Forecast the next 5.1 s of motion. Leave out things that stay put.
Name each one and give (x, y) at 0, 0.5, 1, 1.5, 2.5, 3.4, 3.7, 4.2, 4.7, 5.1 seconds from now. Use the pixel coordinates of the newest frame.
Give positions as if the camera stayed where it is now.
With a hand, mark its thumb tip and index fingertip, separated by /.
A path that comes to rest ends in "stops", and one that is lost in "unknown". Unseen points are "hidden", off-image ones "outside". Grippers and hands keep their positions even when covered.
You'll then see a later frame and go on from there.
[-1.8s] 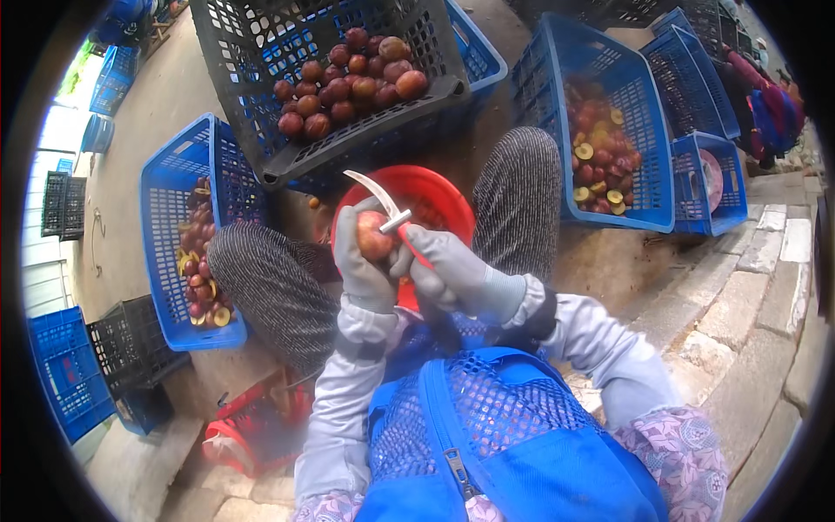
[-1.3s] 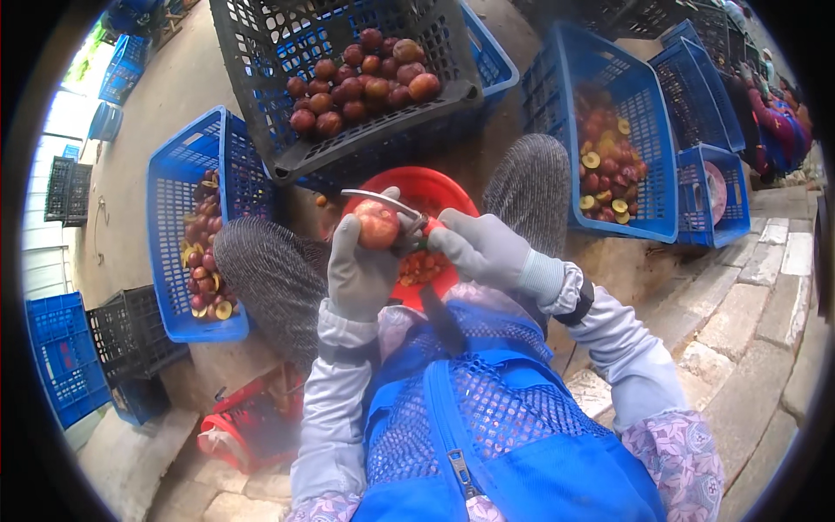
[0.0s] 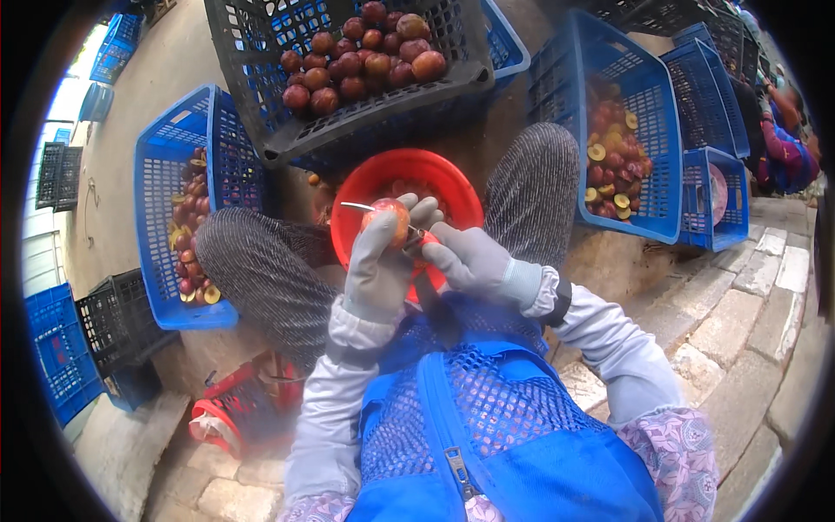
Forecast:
curved knife with red handle: (415, 234) (420, 234) (418, 242) (421, 252) (408, 79) stops
red plum: (388, 222) (385, 225) (371, 235) (360, 243) (342, 196) hidden hidden hidden hidden hidden
left hand: (382, 214)/(411, 200) (405, 232)/(399, 207) (390, 253)/(349, 201) (380, 261)/(349, 218) (308, 164)/(339, 160) (391, 246)/(386, 241) (396, 260)/(400, 262) (411, 308)/(381, 264) (405, 338)/(381, 276) (364, 311)/(381, 297)
right hand: (427, 248)/(433, 246) (428, 247)/(437, 247) (426, 255)/(440, 253) (430, 267)/(444, 262) (403, 66)/(424, 63) (362, 243)/(376, 247) (360, 263)/(372, 263) (355, 272)/(366, 275) (346, 299)/(351, 289) (335, 320)/(348, 313)

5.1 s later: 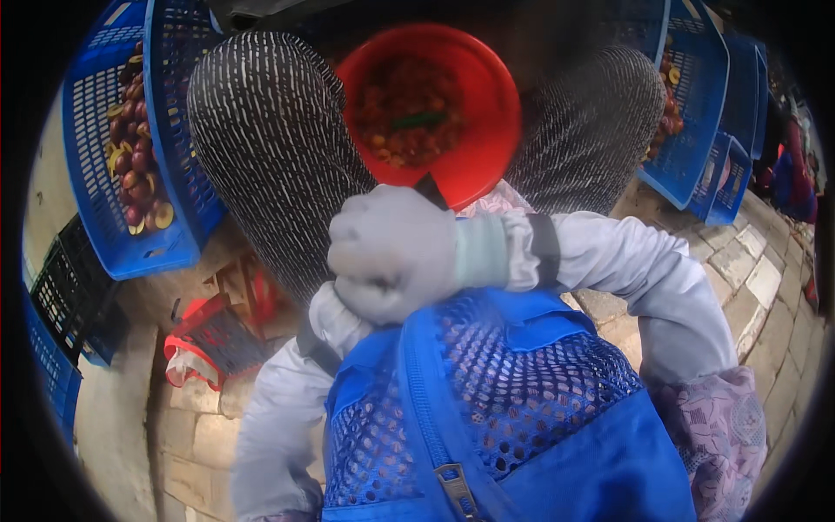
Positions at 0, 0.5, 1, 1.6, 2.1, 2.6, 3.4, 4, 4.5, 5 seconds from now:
curved knife with red handle: outside outside outside outside outside (705, 58) (581, 131) (513, 161) (488, 137) (557, 139)
red plum: hidden (406, 228) (108, 244) hidden hidden hidden hidden hidden hidden hidden
large red-orange plum: outside outside outside outside outside outside (495, 170) (484, 176) (476, 168) (440, 138)
left hand: (395, 265)/(412, 239) (384, 186)/(441, 194) unknown
right hand: (355, 282)/(374, 270) (461, 189)/(455, 189) (744, 140)/(746, 135) outside (639, 23)/(616, 3) (694, 85)/(645, 70) (565, 161)/(541, 142) (505, 187)/(525, 172) (473, 167)/(484, 158) (557, 130)/(534, 191)

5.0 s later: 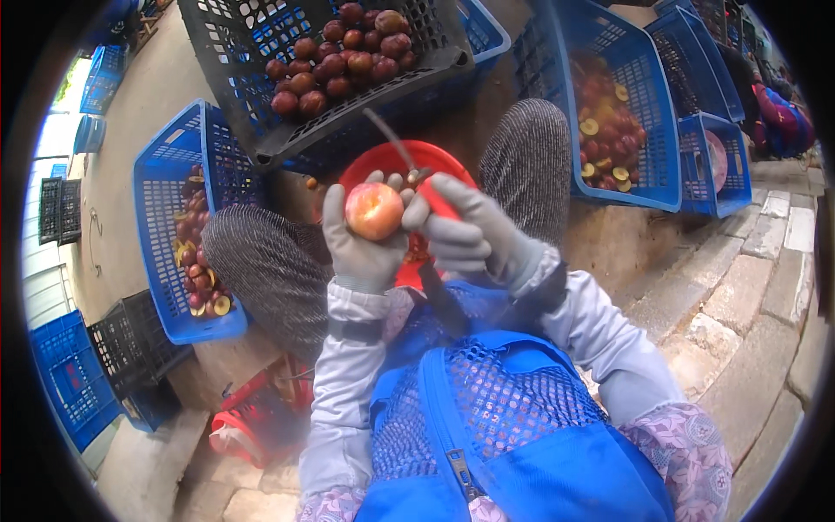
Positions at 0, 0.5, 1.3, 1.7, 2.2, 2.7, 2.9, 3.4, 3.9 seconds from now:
curved knife with red handle: (417, 179) (404, 197) (408, 205) (421, 212) (420, 215) (423, 225) (444, 213) (435, 215) (440, 221)
large red-orange plum: (373, 210) (356, 206) (368, 210) (382, 205) (393, 202) (392, 205) (407, 185) (398, 190) (398, 199)
left hand: (340, 191)/(374, 171) (302, 197)/(359, 169) (334, 195)/(375, 179) (357, 193)/(393, 175) (373, 196)/(405, 177) (381, 200)/(404, 174) (425, 193)/(407, 159) (382, 181)/(412, 157) (397, 202)/(403, 163)
right hand: (442, 178)/(420, 219) (418, 208)/(432, 207) (421, 221)/(438, 212) (429, 231)/(437, 222) (430, 230)/(441, 224) (424, 242)/(432, 232) (433, 232)/(443, 223) (433, 230)/(425, 219) (442, 230)/(436, 230)

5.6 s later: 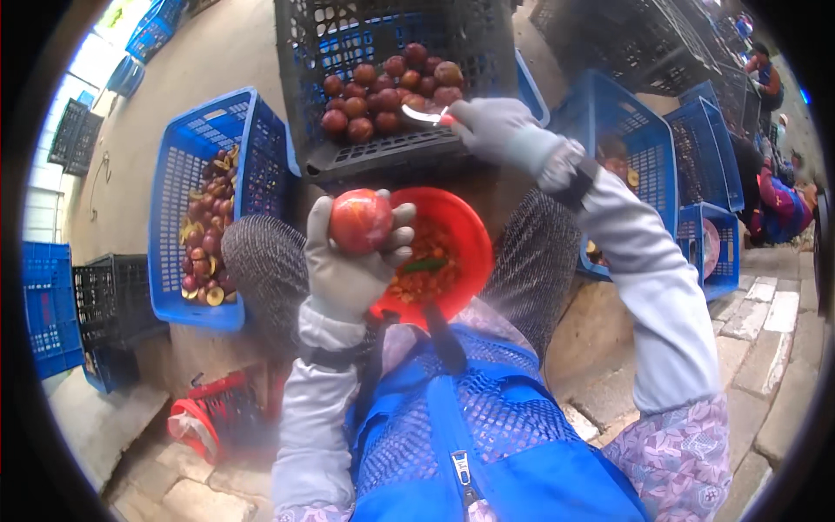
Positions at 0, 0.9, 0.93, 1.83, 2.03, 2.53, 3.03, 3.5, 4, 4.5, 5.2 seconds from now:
curved knife with red handle: (440, 119) (413, 118) (413, 118) (413, 118) (413, 118) (413, 118) (413, 118) (413, 118) (447, 107) (498, 93) (502, 188)
large red-orange plum: (360, 221) hidden hidden hidden hidden (308, 270) (299, 249) hidden hidden hidden hidden
left hand: (320, 202)/(382, 194) (379, 205)/(379, 217) (381, 207)/(380, 220) (358, 211)/(349, 203) (366, 218)/(351, 229) (322, 229)/(368, 228) (265, 203)/(317, 204) (289, 87)/(302, 75) (382, 109)/(373, 100) (390, 74)/(399, 75) (412, 154)/(460, 158)
right hand: (455, 126)/(462, 123) (375, 210)/(378, 218) (375, 210)/(377, 219) (333, 233)/(340, 233) (322, 225)/(333, 218) (291, 246)/(297, 246) (571, 166)/(542, 170) (468, 112)/(469, 108) (385, 132)/(387, 129) (556, 114)/(529, 104) (532, 211)/(503, 211)

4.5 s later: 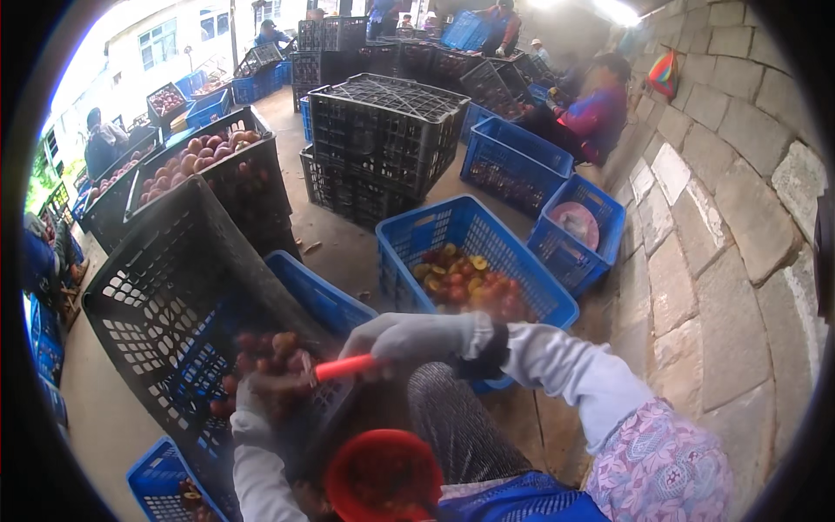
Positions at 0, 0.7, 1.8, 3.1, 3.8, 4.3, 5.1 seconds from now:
curved knife with red handle: (324, 372) (389, 450) (391, 475) (401, 488) (416, 483) (416, 481) (423, 486)
small dark red plum: hidden (349, 474) (383, 489) (378, 493) (390, 492) (391, 489) (386, 504)
left hand: (248, 377)/(255, 371) (317, 477)/(345, 447) (360, 490)/(362, 476) (365, 500)/(359, 475) (400, 489)/(388, 472) (411, 487)/(392, 474) (406, 505)/(373, 488)
right hand: (370, 367)/(349, 366) (415, 461)/(400, 467) (402, 476)/(415, 498) (414, 498)/(421, 500) (427, 494)/(426, 490) (428, 490)/(429, 482) (438, 490)/(445, 478)

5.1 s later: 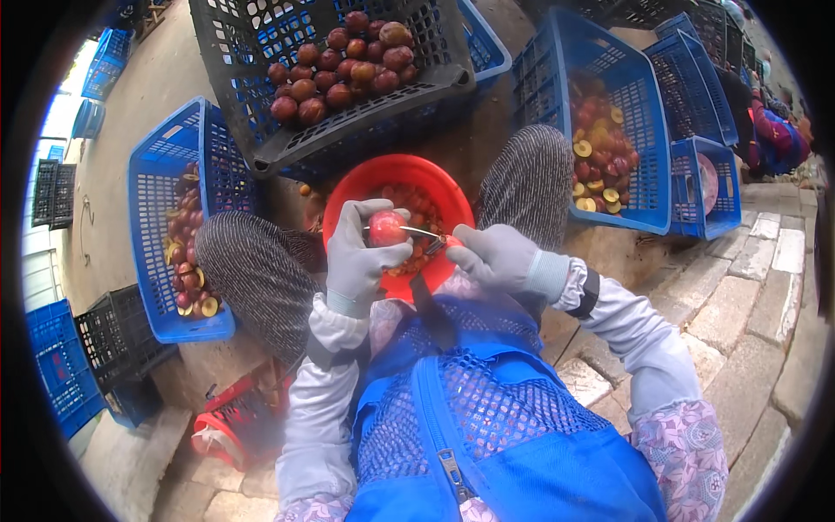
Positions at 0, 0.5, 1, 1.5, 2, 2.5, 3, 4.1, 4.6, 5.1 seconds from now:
curved knife with red handle: (438, 239) (483, 210) (365, 87) (396, 86) stops
small dark red plum: (386, 230) (340, 223) (320, 189) hidden hidden hidden hidden hidden (380, 318) (175, 285)
left hand: (406, 245)/(386, 204) (360, 240)/(342, 199) (283, 168)/(316, 151) (335, 181)/(327, 161) (358, 189)/(350, 172) (362, 257)/(344, 249) (330, 251)/(346, 234) (390, 343)/(382, 321) (352, 282)/(391, 292) (129, 268)/(122, 256)
right hand: (451, 253)/(464, 249) (493, 218)/(513, 215) (359, 79)/(376, 76) (339, 177)/(346, 180) (356, 174)/(360, 190) (325, 272)/(338, 271) (328, 250)/(342, 252) (332, 343)/(334, 334) (365, 218)/(355, 240) (529, 85)/(535, 80)

